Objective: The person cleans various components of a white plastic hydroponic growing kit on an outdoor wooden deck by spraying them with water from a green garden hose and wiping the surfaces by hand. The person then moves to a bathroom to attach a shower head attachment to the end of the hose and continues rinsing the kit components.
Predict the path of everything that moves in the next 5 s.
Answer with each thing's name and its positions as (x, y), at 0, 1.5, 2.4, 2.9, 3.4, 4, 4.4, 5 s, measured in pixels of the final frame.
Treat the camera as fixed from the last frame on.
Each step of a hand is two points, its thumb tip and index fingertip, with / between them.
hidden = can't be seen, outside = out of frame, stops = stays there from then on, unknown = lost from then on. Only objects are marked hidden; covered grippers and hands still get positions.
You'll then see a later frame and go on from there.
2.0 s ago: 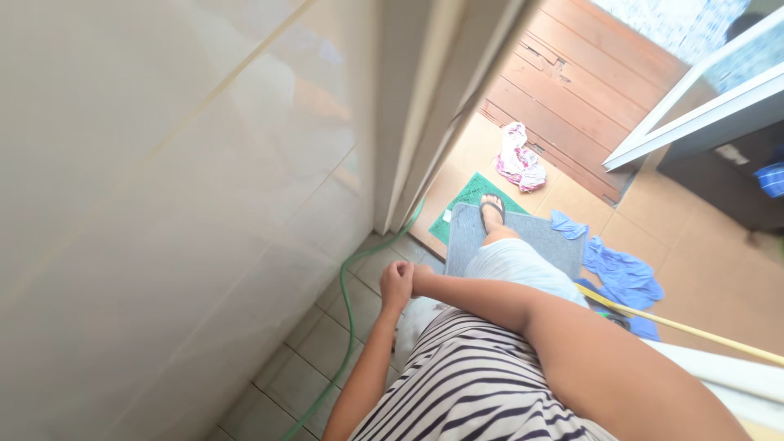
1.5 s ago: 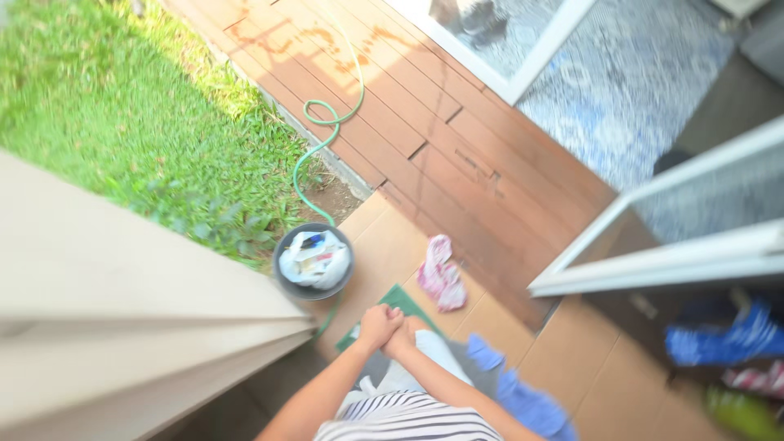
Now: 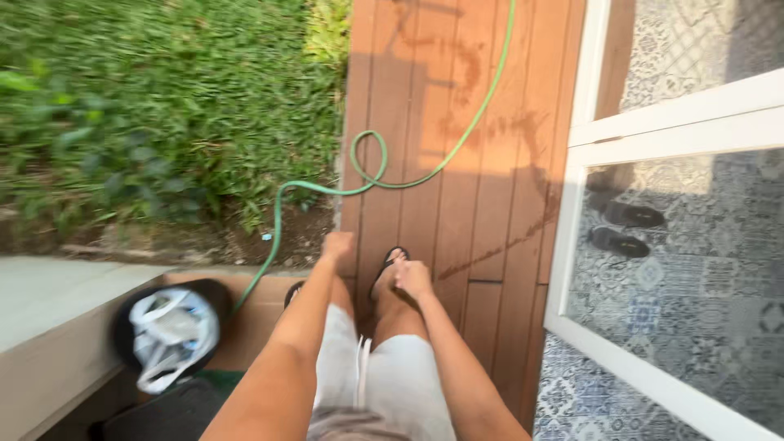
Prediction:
green garden hose: (377, 183) (414, 143) (450, 84) outside outside outside outside outside
left hand: (353, 238)/(350, 240) (408, 144)/(400, 133) (428, 93)/(414, 103) (500, 138)/(498, 146) outside outside outside outside
right hand: (395, 262)/(398, 276) (421, 150)/(432, 153) outside/(491, 8) outside outside outside outside outside

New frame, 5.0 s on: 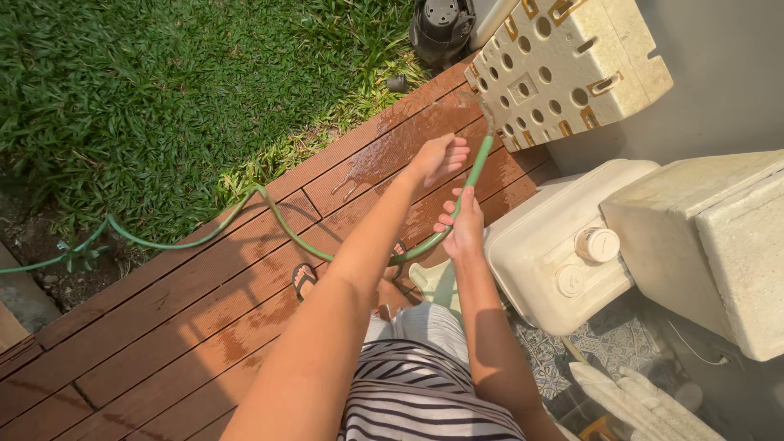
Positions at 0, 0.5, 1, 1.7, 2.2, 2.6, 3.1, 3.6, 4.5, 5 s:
green garden hose: (321, 255) (318, 250) (383, 171) (399, 119) (447, 101) (464, 74) (446, 47) (435, 31) (429, 23) (445, 36)
left hand: (448, 137)/(459, 145) (481, 92)/(476, 121) (499, 120)/(484, 141) (556, 81)/(533, 111) (570, 96)/(546, 119) (560, 69)/(537, 85) (531, 50)/(511, 68) (524, 26)/(504, 48) (532, 12)/(514, 32) (545, 35)/(524, 52)
right hand: (471, 188)/(455, 192) (470, 186)/(454, 189) (508, 132)/(506, 105) (605, 42)/(597, 37) (595, 87)/(595, 85) (608, 99)/(630, 120) (595, 48)/(621, 68) outside/(596, 0) outside (597, 20)/(615, 12)

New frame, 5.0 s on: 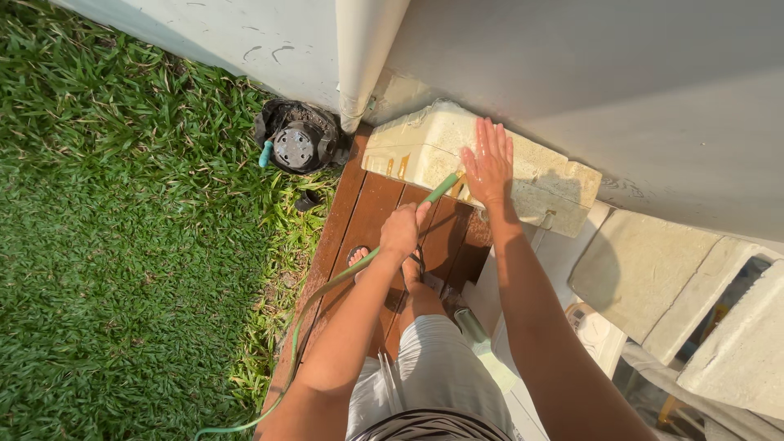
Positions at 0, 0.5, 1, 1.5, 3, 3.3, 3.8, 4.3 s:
green garden hose: (333, 283) (343, 273) (325, 234) (329, 235) (386, 267) stops
left hand: (426, 204)/(415, 218) (440, 208)/(434, 187) (406, 191)/(412, 167) (407, 192)/(413, 168) (461, 231)/(466, 208) (461, 229)/(466, 206) (463, 227)/(466, 204) (467, 224)/(469, 201)
right hand: (467, 148)/(479, 119) (463, 149)/(504, 134) (491, 160)/(523, 148) (493, 154)/(526, 145) (533, 180)/(562, 169) (521, 184)/(548, 170) (526, 179)/(551, 164) (520, 192)/(547, 180)

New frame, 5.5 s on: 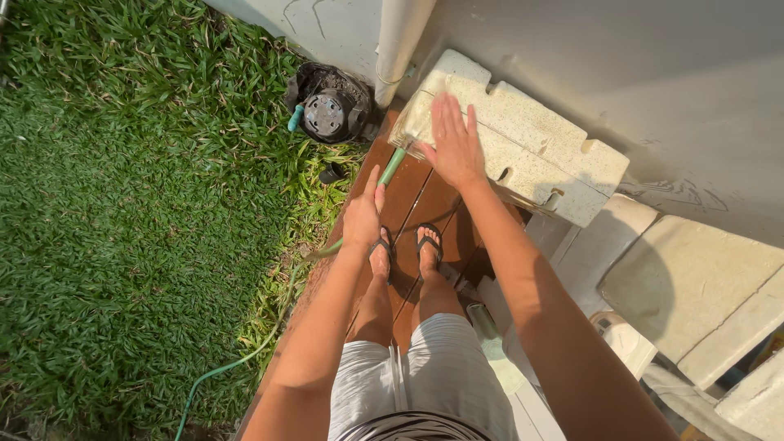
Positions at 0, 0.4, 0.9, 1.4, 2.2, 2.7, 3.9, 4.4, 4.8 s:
green garden hose: (323, 254) (318, 264) (312, 295) (314, 354) (325, 408) (379, 396) (339, 389) (331, 397) (328, 380)
left hand: (382, 186)/(374, 164) (392, 198)/(386, 180) (381, 236)/(376, 232) (387, 302)/(382, 300) (451, 309)/(456, 309) (410, 340)/(407, 339) (409, 397)/(389, 401) (414, 389)/(393, 394) (414, 363)/(399, 374)
right hand: (418, 141)/(433, 94) (408, 122)/(456, 70) (423, 160)/(410, 148) (409, 230)/(404, 221) (427, 354)/(416, 375) (442, 331)/(431, 348) (449, 326)/(444, 343) (437, 297)/(434, 317) (416, 277)/(422, 290)

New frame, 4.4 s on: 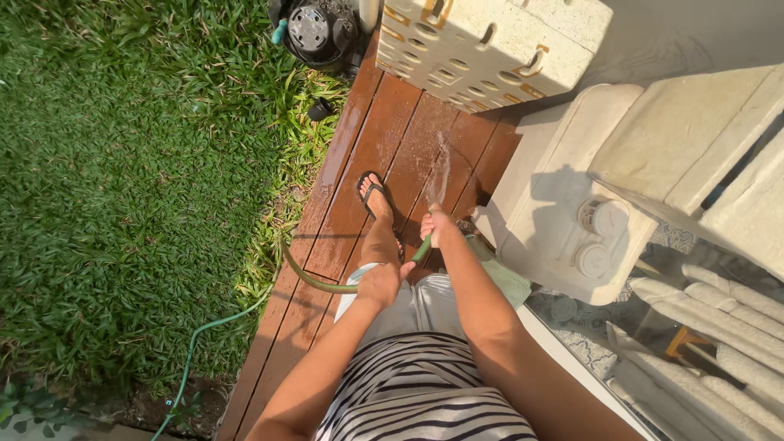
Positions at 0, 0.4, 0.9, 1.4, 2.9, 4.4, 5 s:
green garden hose: (331, 288) (326, 268) (319, 243) (318, 248) (361, 269) (431, 193) (445, 184)
left hand: (412, 267)/(391, 280) (409, 233)/(396, 254) (396, 207)/(380, 231) (388, 204)/(377, 230) (448, 255)/(423, 265) (484, 150)/(484, 164) (493, 143)/(493, 157)
right hand: (433, 200)/(430, 216) (410, 175)/(416, 184) (411, 145)/(415, 158) (390, 145)/(399, 152) (478, 196)/(468, 206) (485, 152)/(474, 157) (487, 149)/(480, 153)

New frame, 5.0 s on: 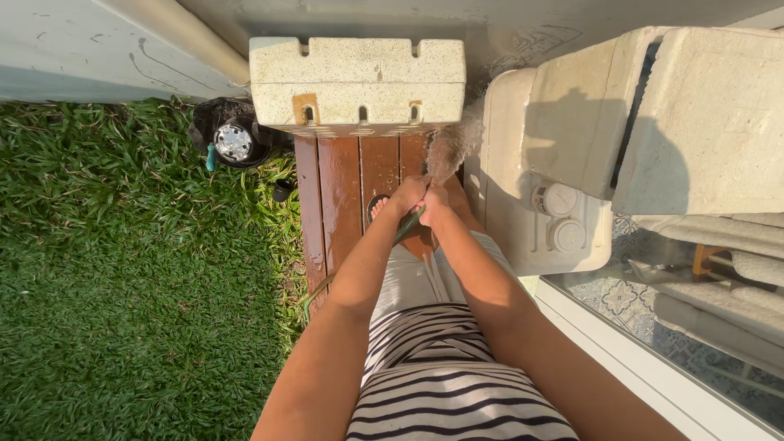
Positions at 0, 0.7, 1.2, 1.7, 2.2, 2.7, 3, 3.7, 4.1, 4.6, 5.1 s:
green garden hose: (402, 230) (402, 257) (377, 316) (397, 364) (393, 417) (388, 394) (387, 357) (371, 381) (357, 417) (359, 411) (378, 394)
pale green plastic stool: (513, 287) (513, 287) (513, 287) (513, 287) (513, 287) (513, 287) (513, 287) (501, 303) (555, 400) (643, 357) outside
left hand: (426, 179)/(432, 191) (424, 208)/(425, 219) (445, 295)/(433, 299) (461, 336)/(449, 337) (439, 378)/(430, 380) (419, 335)/(410, 347) (430, 312)/(421, 325) (418, 336)/(409, 346) (405, 363)/(394, 371) (420, 359)/(409, 368) (441, 345)/(427, 352)
right hand: (427, 180)/(421, 189) (432, 202)/(422, 212) (465, 230)/(457, 243) (466, 261)/(464, 273) (438, 304)/(428, 314) (498, 321)/(491, 323) (505, 299)/(492, 294) (513, 302)/(504, 289) (557, 375)/(544, 349) (656, 337)/(637, 319) outside

